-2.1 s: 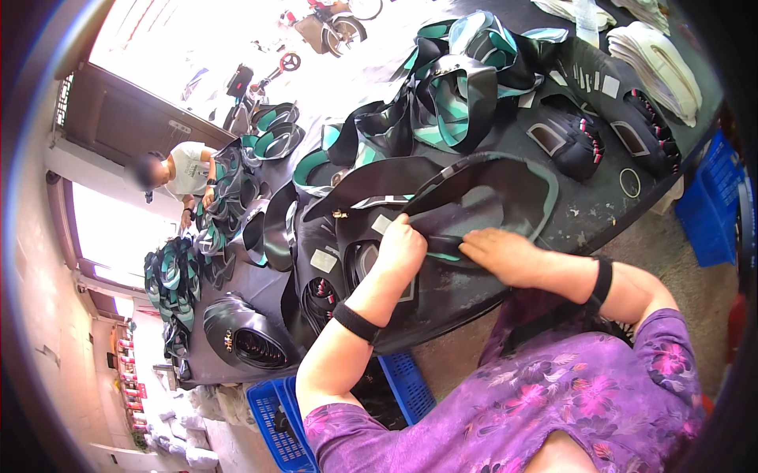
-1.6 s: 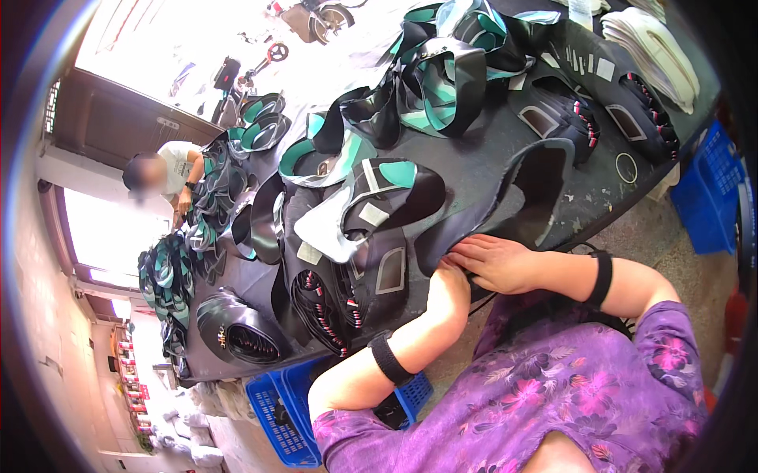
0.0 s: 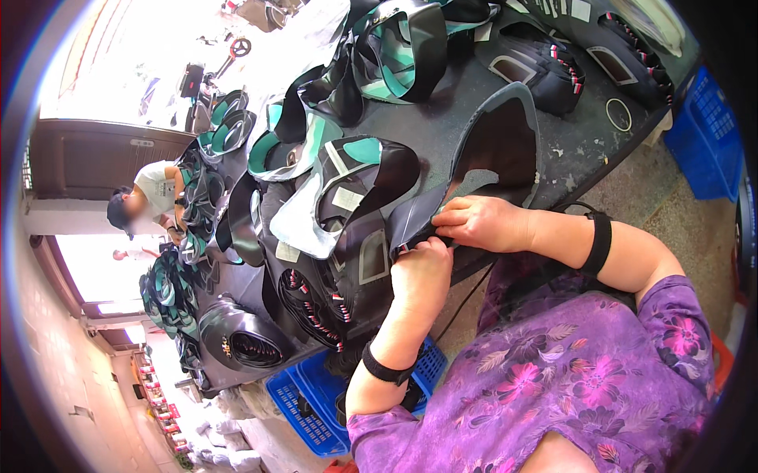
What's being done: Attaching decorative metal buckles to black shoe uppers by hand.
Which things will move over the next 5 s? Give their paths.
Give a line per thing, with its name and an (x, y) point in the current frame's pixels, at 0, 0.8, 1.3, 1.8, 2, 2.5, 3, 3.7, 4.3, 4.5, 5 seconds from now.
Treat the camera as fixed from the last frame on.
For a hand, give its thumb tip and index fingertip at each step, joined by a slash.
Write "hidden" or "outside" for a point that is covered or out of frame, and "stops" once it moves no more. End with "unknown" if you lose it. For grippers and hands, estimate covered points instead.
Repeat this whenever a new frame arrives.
black shoe upper with gold buckle: (480, 168) (480, 163) (478, 177) (472, 164) (449, 184) (375, 212) (352, 243) (382, 220) (204, 325) (256, 342) (241, 343)
left hand: (447, 250)/(430, 255) (430, 264)/(425, 254) (429, 282)/(434, 258) (411, 268)/(408, 266) (410, 274)/(407, 266) (401, 284)/(400, 257) (422, 277)/(421, 246) (439, 307)/(410, 274) (307, 363)/(300, 370) (304, 354)/(297, 357) (304, 347)/(294, 350)
right hand: (457, 243)/(441, 234) (458, 253)/(430, 235) (456, 263)/(428, 245) (447, 269)/(416, 240) (447, 269)/(420, 246) (445, 259)/(446, 248) (478, 257)/(480, 249) (485, 259)/(451, 252) (469, 249)/(441, 243) (498, 235)/(483, 234) (508, 229)/(501, 228)

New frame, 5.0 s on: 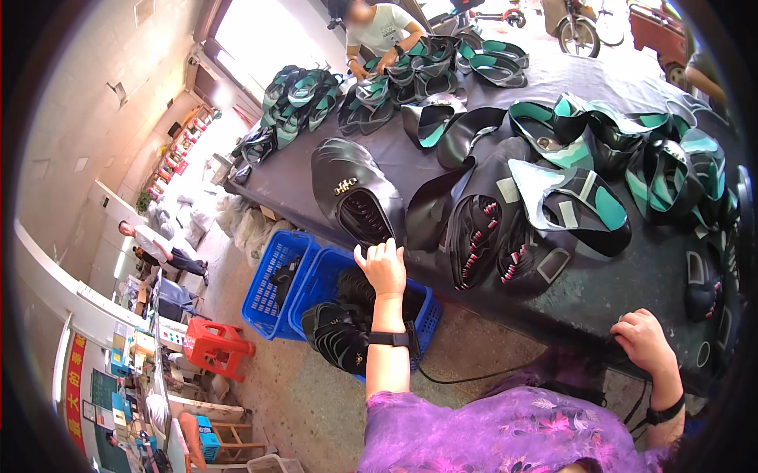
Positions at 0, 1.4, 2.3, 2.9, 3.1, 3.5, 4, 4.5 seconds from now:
black buckled upper, teal inside: (571, 205) (606, 267) (607, 269) (665, 292) (678, 287) (683, 273) (613, 289) (583, 272)
black fabric shoe lining: hidden (553, 230) (547, 234) (533, 219) (568, 157) (632, 253) (623, 301) (619, 289)
left hand: (401, 249)/(393, 242) (513, 278)/(505, 261) (500, 294)/(497, 281) (516, 182)/(508, 180) (582, 97)/(578, 92) (644, 304)/(651, 296) (586, 280)/(599, 278) (580, 246)/(586, 233)
right hand: (618, 340)/(618, 334) (654, 306)/(640, 307) (622, 349)/(627, 319) (704, 329)/(708, 288) (726, 316)/(727, 277) (697, 342)/(717, 302) (621, 377)/(638, 350) (605, 378)/(615, 347)

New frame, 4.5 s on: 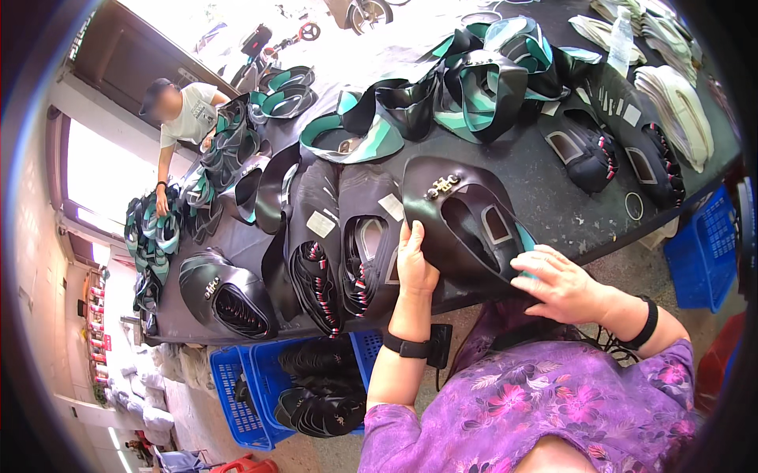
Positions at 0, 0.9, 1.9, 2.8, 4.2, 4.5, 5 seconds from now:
left hand: (419, 222)/(419, 206) (418, 220)/(419, 207) (494, 277)/(514, 259) (501, 307)/(497, 281) (486, 298)/(480, 281) stops
right hand: (532, 314)/(518, 285) (515, 273)/(516, 264) (522, 297)/(524, 281) (520, 305)/(510, 285) (503, 299)/(490, 280) (497, 295)/(487, 279) (497, 290)/(490, 276)

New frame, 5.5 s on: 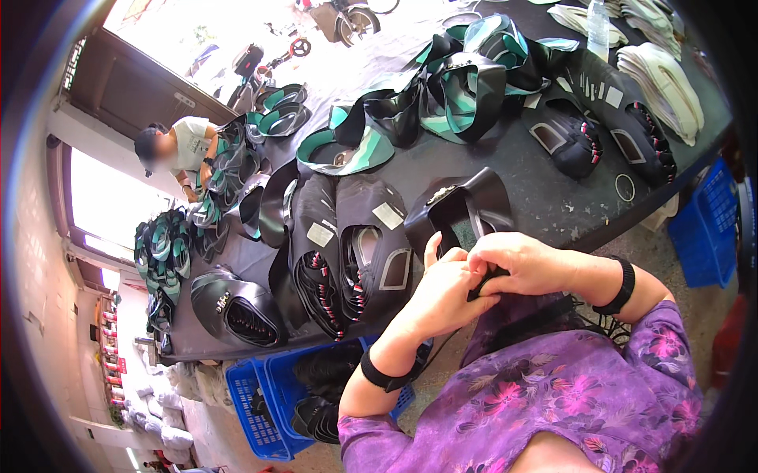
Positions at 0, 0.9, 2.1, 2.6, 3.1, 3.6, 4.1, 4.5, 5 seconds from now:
black buckled upper, teal inside: (459, 218) (459, 234) (462, 248) (472, 251) (479, 252) (482, 252) (474, 251) (468, 269) (479, 304)
black fabric shoe lining: (459, 222) (447, 235) (455, 251) (454, 245) (471, 253) (482, 256) (477, 257) (496, 288) (500, 297)
left hand: (493, 301)/(479, 291) (462, 311)/(457, 304) (464, 324)/(461, 307) (446, 303)/(445, 308) (471, 320)/(462, 326) (503, 333)/(488, 333) (504, 334)/(493, 313) (450, 284)/(442, 240) (448, 302)/(431, 249)
right hand: (487, 291)/(480, 270) (484, 236)/(461, 241) (476, 250)/(458, 255) (495, 238)/(473, 242) (499, 252)/(486, 236) (518, 226)/(510, 225) (506, 219)/(497, 216) (489, 287)/(498, 274) (517, 318)/(500, 312)

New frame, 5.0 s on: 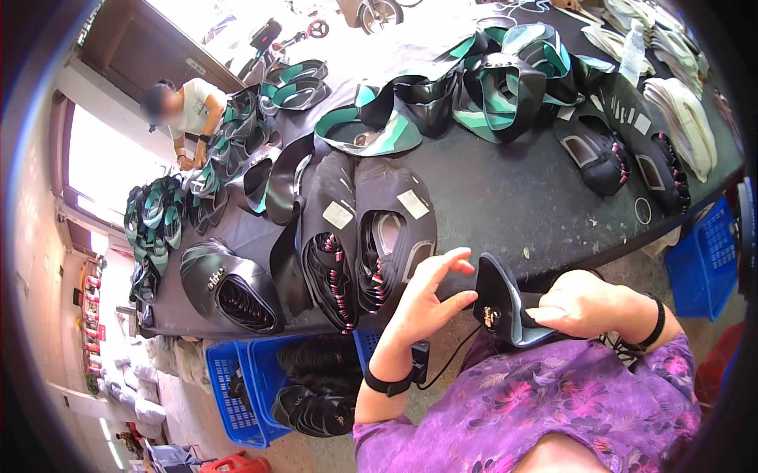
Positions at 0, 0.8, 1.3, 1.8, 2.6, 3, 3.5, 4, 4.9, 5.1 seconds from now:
black buckled upper, teal inside: (509, 307) (518, 328) (520, 330) (529, 329) (536, 340) (538, 342) (529, 314) (519, 239) (558, 366) (549, 370)
black fabric shoe lining: (531, 303) (526, 317) (528, 317) (532, 316) (520, 347) (516, 344) (518, 287) (543, 279) (555, 322) (582, 304)
left hand: (475, 302)/(464, 246) (484, 310)/(488, 280) (487, 311)/(479, 293) (486, 324)/(479, 314) (489, 365)/(490, 348) (485, 379)/(487, 367) (476, 322)/(475, 311) (474, 225)/(473, 203) (517, 423)/(542, 404) (510, 431)/(537, 415)
right hand: (545, 325)/(529, 317) (562, 343)/(544, 333) (565, 344)/(545, 334) (577, 333)/(550, 319) (576, 353)/(544, 354) (578, 358)/(544, 361) (573, 311)/(564, 264) (555, 215)/(545, 193) (570, 325)/(562, 303) (584, 311)/(578, 292)

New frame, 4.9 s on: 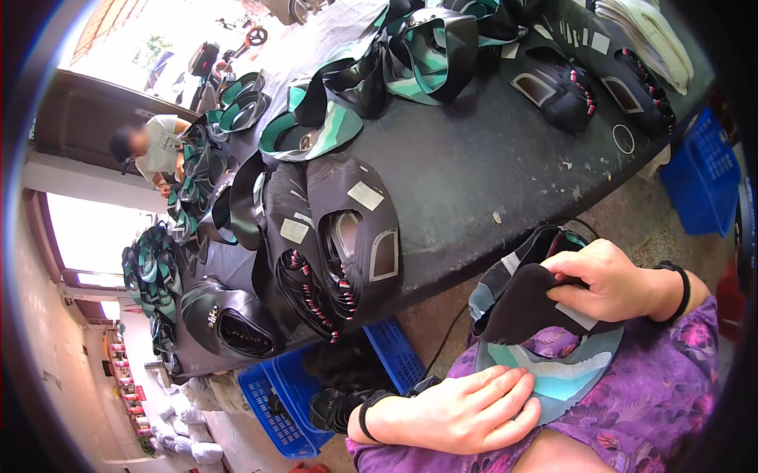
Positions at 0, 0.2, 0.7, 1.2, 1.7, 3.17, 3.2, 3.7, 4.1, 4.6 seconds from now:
black buckled upper, teal inside: (545, 349) (536, 355) (504, 245) (452, 182) (454, 181) (488, 199) (489, 197) (499, 166) (472, 190) (468, 269)
black fabric shoe lining: (535, 298) (566, 270) (478, 207) (466, 188) (470, 180) (500, 188) (501, 186) (526, 157) (496, 187) hidden
left hand: (509, 415)/(531, 395) (502, 424)/(526, 407) (443, 255)/(450, 230) (391, 150)/(372, 125) (496, 237)/(498, 212) (492, 229)/(484, 215) (493, 229)/(485, 214) (477, 200)/(443, 167) (448, 217)/(459, 201) (450, 284)/(439, 231)
right hand: (555, 298)/(539, 276) (570, 278)/(558, 258) (585, 255)/(559, 189) (540, 275)/(507, 239) (548, 257)/(544, 238) (532, 242)/(542, 224) (531, 240)/(542, 224) (510, 217)/(514, 202) (497, 254)/(498, 229) (530, 178)/(519, 158)

